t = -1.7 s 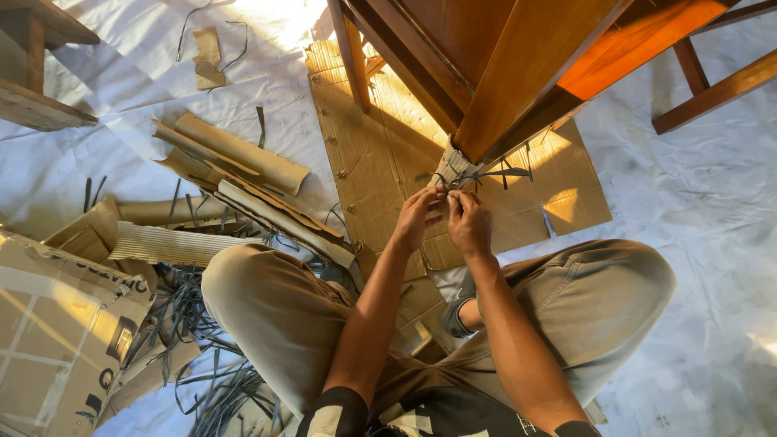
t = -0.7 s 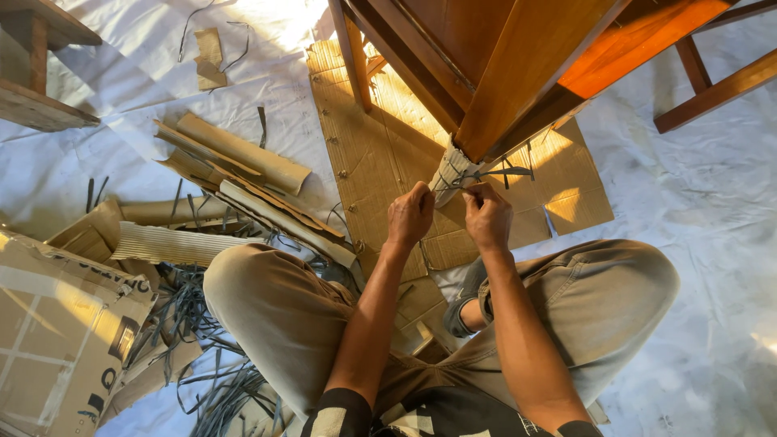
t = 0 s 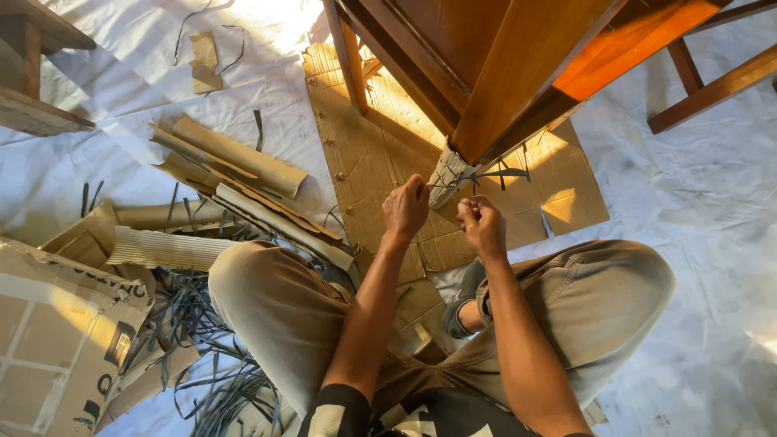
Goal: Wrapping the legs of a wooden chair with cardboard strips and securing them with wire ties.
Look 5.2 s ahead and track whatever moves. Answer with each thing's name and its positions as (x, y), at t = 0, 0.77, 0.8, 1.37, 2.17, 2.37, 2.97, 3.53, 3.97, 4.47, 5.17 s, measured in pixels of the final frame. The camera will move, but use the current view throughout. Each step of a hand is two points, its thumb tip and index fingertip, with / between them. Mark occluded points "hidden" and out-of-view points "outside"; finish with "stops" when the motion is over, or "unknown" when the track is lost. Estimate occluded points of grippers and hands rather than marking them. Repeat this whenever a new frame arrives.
dark tie strip: (448, 185) (437, 195) (437, 196) (447, 190) (455, 193) (450, 190) (446, 191) (445, 193) (451, 190) (456, 193) (446, 182)
left hand: (427, 187)/(419, 194) (437, 211)/(435, 205) (437, 210)/(435, 205) (443, 192)/(440, 195) (445, 193)/(446, 199) (445, 194)/(445, 200) (441, 198)/(442, 196) (430, 189)/(430, 191) (429, 180)/(429, 183) (440, 193)/(438, 198) (446, 206)/(447, 215)
right hand: (458, 204)/(461, 207) (441, 206)/(437, 196) (441, 205)/(437, 196) (442, 203)/(442, 201) (452, 199)/(454, 198) (449, 200)/(448, 198) (445, 206)/(440, 200) (450, 204)/(453, 203) (465, 200)/(469, 200) (470, 201)/(473, 202) (491, 196)/(484, 192)

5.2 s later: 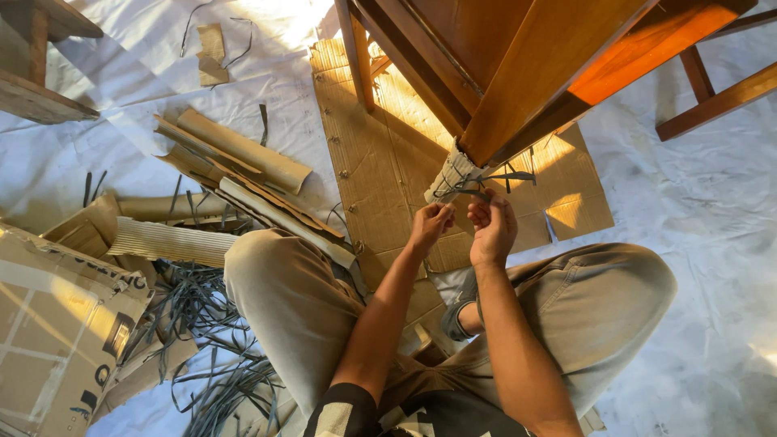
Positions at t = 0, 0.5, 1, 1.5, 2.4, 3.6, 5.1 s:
dark tie strip: hidden hidden hidden hidden (291, 268) (340, 209) (482, 209)
left hand: (451, 205)/(452, 214) (416, 220)/(417, 223) (375, 240)/(377, 242) (329, 263)/(331, 263) (277, 274)/(270, 268) (354, 246)/(352, 243) (436, 158)/(432, 150)
right hand: (497, 196)/(490, 191) (493, 216)/(469, 208) (404, 221)/(392, 227) (346, 261)/(345, 257) (345, 249)/(344, 239) (351, 208)/(346, 213) (522, 181)/(517, 192)

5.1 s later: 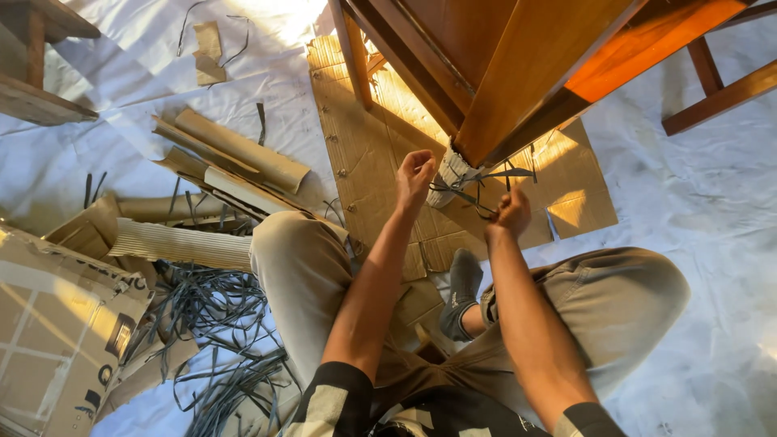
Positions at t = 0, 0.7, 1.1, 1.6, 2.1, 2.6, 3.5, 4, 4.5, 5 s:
dark tie strip: (482, 211) (470, 201) (452, 194) (443, 192) (442, 195) (440, 199) (435, 217) (436, 219) (433, 224) (439, 213)
left hand: (435, 160)/(432, 152) (441, 155)/(452, 163) (439, 158)/(445, 162) (437, 172)/(441, 171) (429, 185)/(437, 179) (429, 200)/(428, 195) (434, 216)/(434, 218) (441, 220)/(439, 219) (443, 225)/(442, 219) (437, 228)/(437, 225)
right hand: (522, 183)/(517, 194) (464, 181)/(461, 179) (467, 177)/(460, 181) (470, 186)/(467, 186) (466, 187)/(465, 189) (461, 207)/(463, 207) (428, 231)/(429, 227) (436, 232)/(436, 231) (438, 208)/(440, 208) (444, 212)/(442, 207)

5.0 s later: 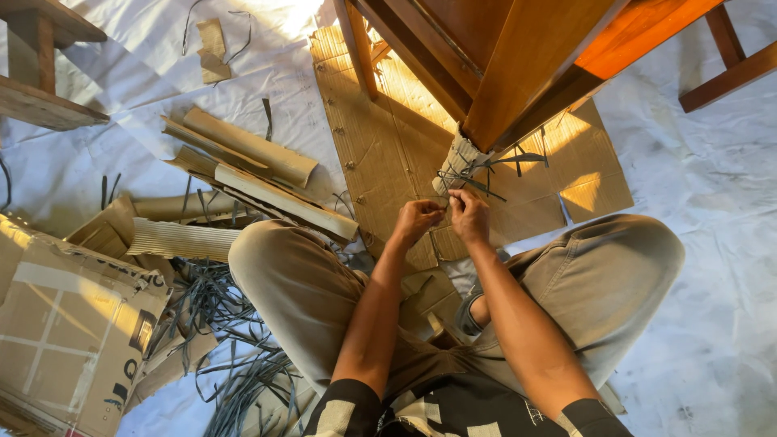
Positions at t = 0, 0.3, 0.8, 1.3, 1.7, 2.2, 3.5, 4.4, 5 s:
dark tie strip: (446, 199) (444, 195) (447, 190) (444, 198) (446, 190) (444, 193) (444, 181) (443, 188) (449, 193)
left hand: (445, 215)/(444, 211) (439, 203)/(438, 205) (444, 188)/(442, 187) (440, 187)/(446, 196) (447, 204)/(450, 191) (442, 206)/(439, 207) (429, 181)/(424, 186) (442, 202)/(440, 198) (448, 194)/(447, 196)
right hand: (451, 198)/(448, 193) (455, 200)/(448, 192) (451, 198)/(449, 197) (452, 201)/(453, 197) (453, 203)/(450, 201) (458, 203)/(451, 199) (472, 190)/(479, 191) (448, 198)/(444, 191) (447, 204)/(449, 202)

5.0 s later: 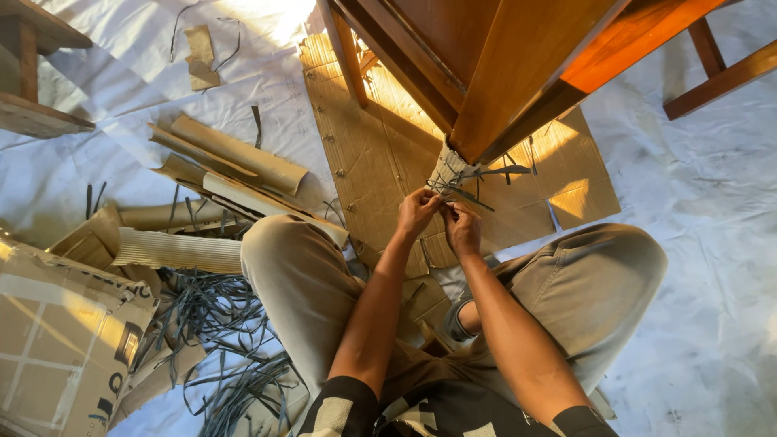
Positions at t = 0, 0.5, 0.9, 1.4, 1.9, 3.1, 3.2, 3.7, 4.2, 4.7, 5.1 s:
dark tie strip: (442, 197) (441, 194) (441, 193) (439, 195) (438, 191) (436, 177) (437, 177) (436, 176) (423, 177) stops
left hand: (441, 198)/(440, 200) (439, 195)/(439, 198) (438, 195)/(438, 200) (437, 201)/(437, 200) (435, 194)/(433, 195) (433, 184)/(435, 189) (433, 183)/(434, 189) (435, 194)/(435, 187) (433, 200)/(431, 194) (410, 212)/(409, 209) (386, 222)/(384, 220)
right hand: (440, 207)/(442, 206) (447, 203)/(448, 200) (446, 203)/(444, 199) (438, 205)/(438, 198) (440, 203)/(438, 196) (451, 185)/(466, 184) (450, 184)/(464, 181) (465, 171)/(467, 172) (486, 182)/(467, 185) (434, 201)/(425, 207) (402, 217)/(400, 220)

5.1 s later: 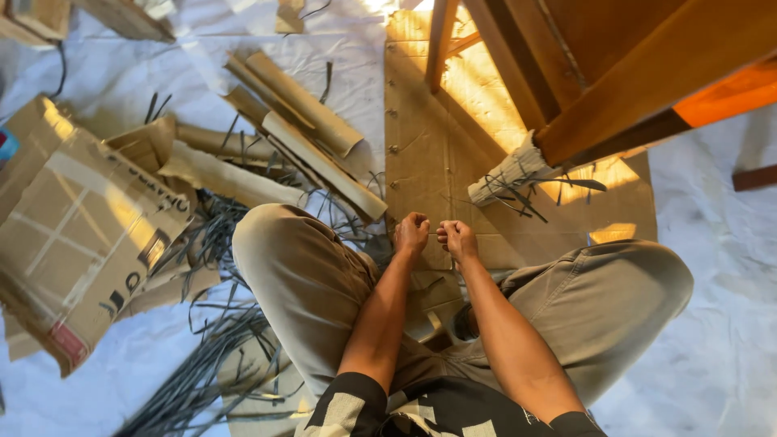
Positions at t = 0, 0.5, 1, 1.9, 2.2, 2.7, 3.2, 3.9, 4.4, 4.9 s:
dark tie strip: hidden hidden (340, 239) (383, 220) (412, 216) (430, 216) (439, 235) (521, 234) (507, 235) (504, 226)
left hand: (427, 222)/(425, 219) (386, 234)/(383, 232) (342, 239)/(330, 237) (401, 222)/(399, 213) (419, 234)/(425, 226) (449, 266)/(447, 267) (442, 259)/(437, 263) (461, 223)/(463, 217) (482, 203)/(488, 193) (489, 198)/(504, 196)
right hand: (444, 222)/(441, 224) (421, 233)/(420, 235) (411, 241)/(410, 240) (410, 211)/(404, 215) (417, 207)/(417, 204) (438, 204)/(440, 202) (463, 229)/(465, 228) (531, 236)/(539, 229) (514, 221)/(514, 217) (519, 217)/(519, 216)

